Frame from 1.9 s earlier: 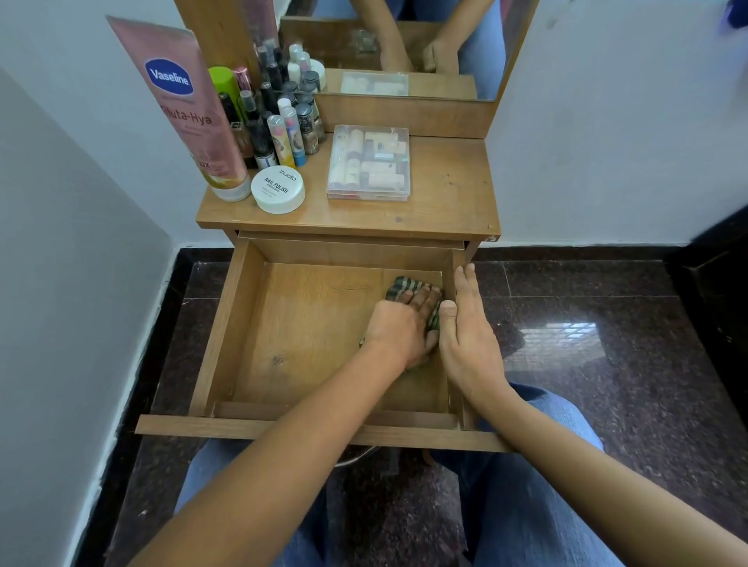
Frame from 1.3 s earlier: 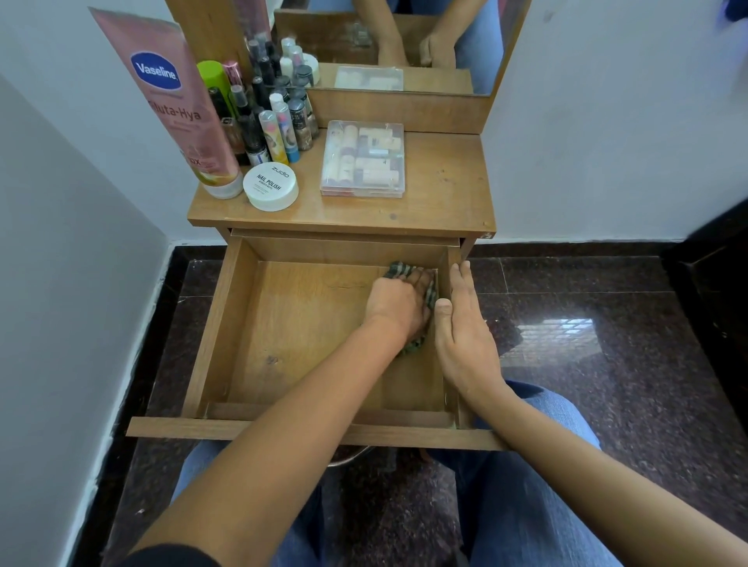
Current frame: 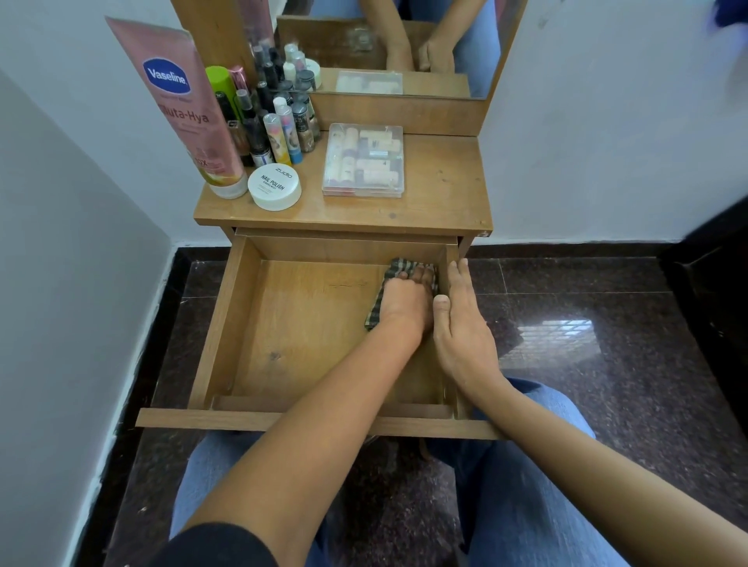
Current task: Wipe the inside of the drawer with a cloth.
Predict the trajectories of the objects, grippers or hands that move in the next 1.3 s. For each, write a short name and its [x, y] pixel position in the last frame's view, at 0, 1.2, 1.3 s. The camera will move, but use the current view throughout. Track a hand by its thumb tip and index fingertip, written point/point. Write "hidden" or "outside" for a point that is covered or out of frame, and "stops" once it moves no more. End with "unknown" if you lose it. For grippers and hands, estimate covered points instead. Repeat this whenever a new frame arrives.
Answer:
green checkered cloth: [395, 286] [314, 304] [314, 304]
left hand: [426, 295]/[431, 254] [289, 296]/[290, 255] [267, 308]/[267, 262]
right hand: [441, 292]/[453, 256] [383, 310]/[380, 266] [346, 312]/[341, 270]

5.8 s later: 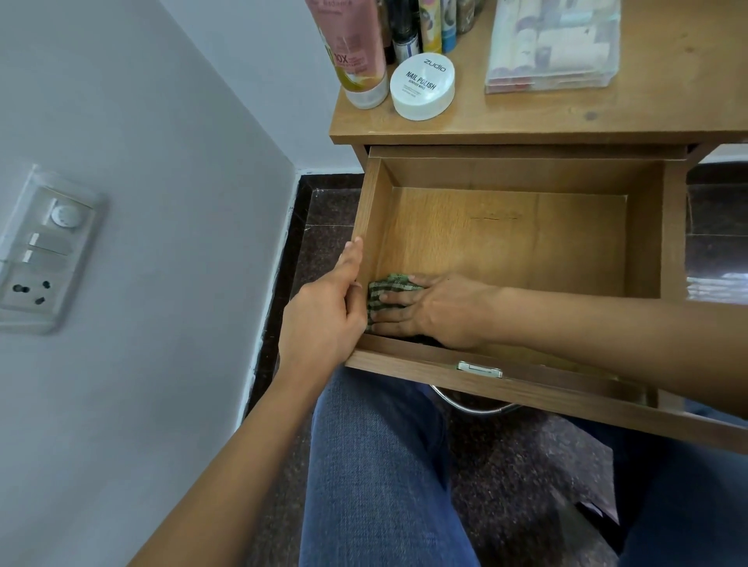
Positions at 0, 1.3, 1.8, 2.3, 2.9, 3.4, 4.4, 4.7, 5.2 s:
green checkered cloth: hidden [412, 310] [459, 318] [512, 327] [399, 307] [418, 288] [400, 336] [456, 347] [398, 337]

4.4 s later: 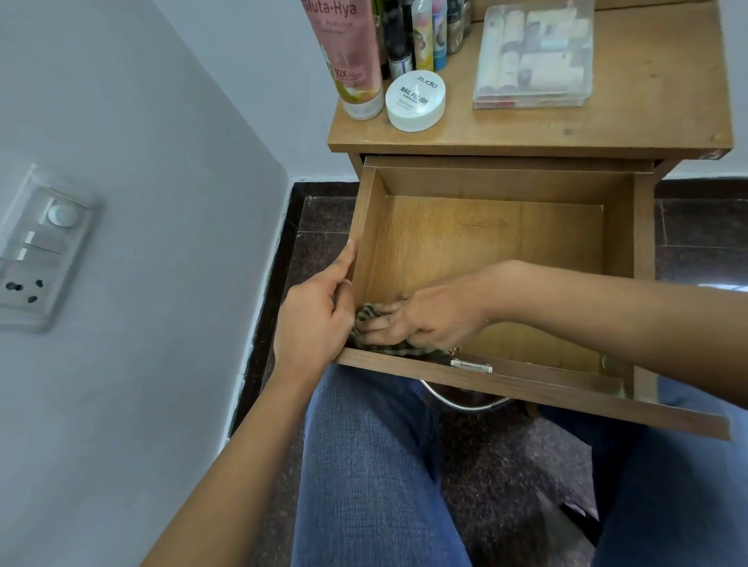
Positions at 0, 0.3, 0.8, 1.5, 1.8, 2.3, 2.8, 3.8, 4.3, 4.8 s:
green checkered cloth: [392, 336] [444, 345] [389, 336] [456, 345] [550, 363] [541, 360] [496, 355] [421, 337] [411, 337] [468, 248]
right hand: [413, 336]/[367, 342] [472, 341]/[413, 357] [413, 319]/[358, 330] [480, 359]/[429, 340] [581, 360]/[509, 354] [603, 390]/[505, 343] [544, 380]/[471, 334] [448, 345]/[411, 325] [428, 345]/[408, 327] [498, 256]/[471, 236]

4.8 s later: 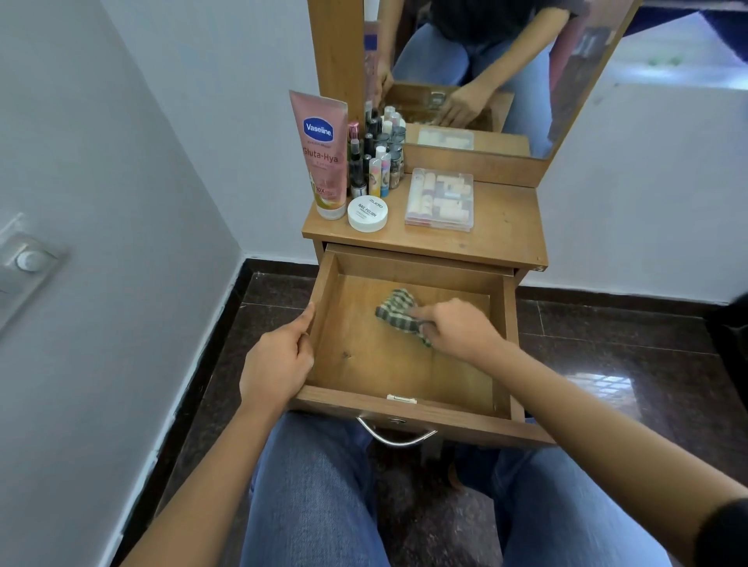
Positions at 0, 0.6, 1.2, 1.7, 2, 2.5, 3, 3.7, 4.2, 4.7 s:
green checkered cloth: [403, 316] [393, 304] [402, 324] [391, 297] [401, 279] [384, 277] [394, 268] [364, 265] [448, 274] [370, 262]
right hand: [424, 322]/[405, 307] [394, 323]/[390, 295] [416, 323]/[422, 300] [408, 299]/[409, 282] [415, 291]/[384, 283] [396, 272]/[402, 283] [396, 283]/[374, 277] [363, 294]/[338, 267] [460, 299]/[423, 282] [385, 289]/[347, 277]

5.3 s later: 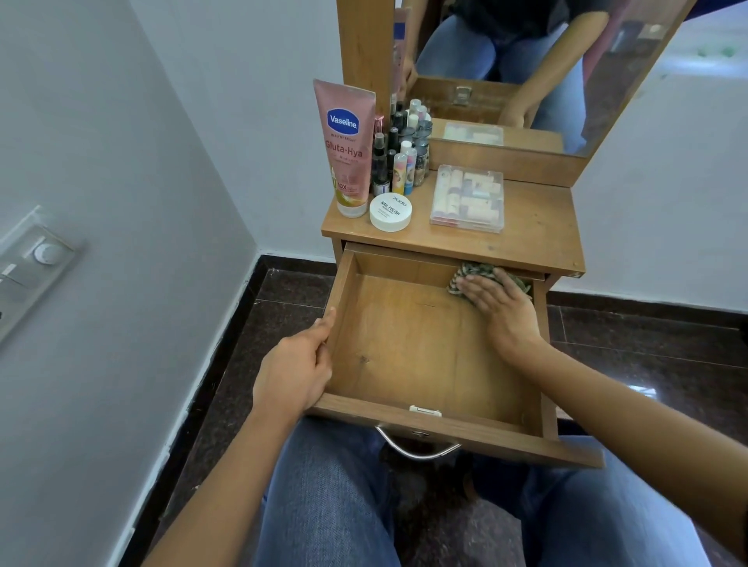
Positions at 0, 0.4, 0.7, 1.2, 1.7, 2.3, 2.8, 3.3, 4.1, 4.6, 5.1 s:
green checkered cloth: [483, 279] [406, 273] [405, 277] [449, 301] [384, 310] [390, 315] [409, 371] [398, 342] [453, 349] [444, 351] [537, 236]
right hand: [488, 308]/[457, 280] [418, 299]/[388, 279] [423, 300]/[387, 283] [465, 331]/[437, 290] [393, 339]/[368, 300] [395, 329]/[373, 297] [434, 392]/[390, 372] [402, 364]/[383, 326] [456, 342]/[476, 337] [438, 351]/[460, 338] [551, 213]/[571, 213]

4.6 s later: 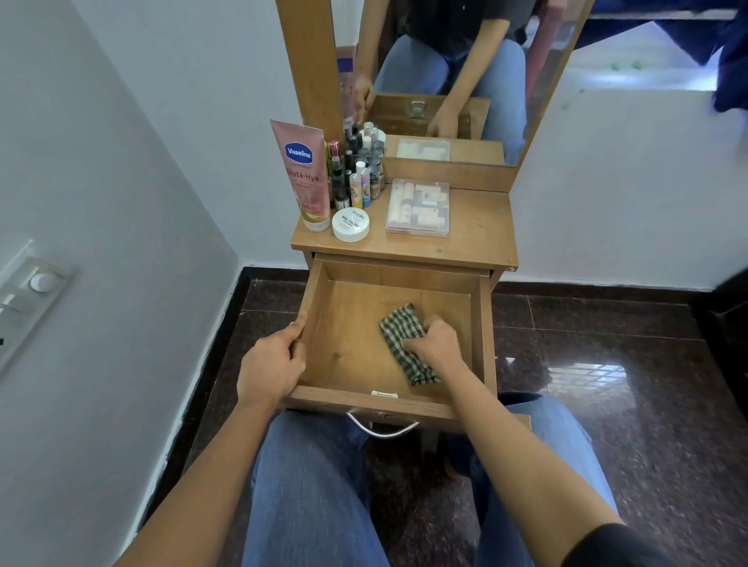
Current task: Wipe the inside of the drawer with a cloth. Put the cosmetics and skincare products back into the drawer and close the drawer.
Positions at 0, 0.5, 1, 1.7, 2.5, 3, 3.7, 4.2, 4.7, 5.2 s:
green checkered cloth: [408, 343] [472, 239] [486, 218] stops
clear plastic cosmetics box: [418, 207] [418, 207] [418, 207] [419, 206] [421, 316] [424, 316] [444, 316] [431, 315] stops
pink Vaseline tube: [305, 174] [305, 174] [305, 174] [305, 174] [305, 174] [305, 174] [305, 174] [305, 174] [320, 180] [404, 365]
right hand: [402, 343]/[421, 331] [480, 220]/[498, 218] [461, 246]/[472, 218] [408, 246]/[424, 207] [437, 332]/[420, 304] [428, 340]/[401, 302] [425, 334]/[420, 321] [308, 151]/[329, 128] [333, 153]/[341, 160] [388, 344]/[385, 336]

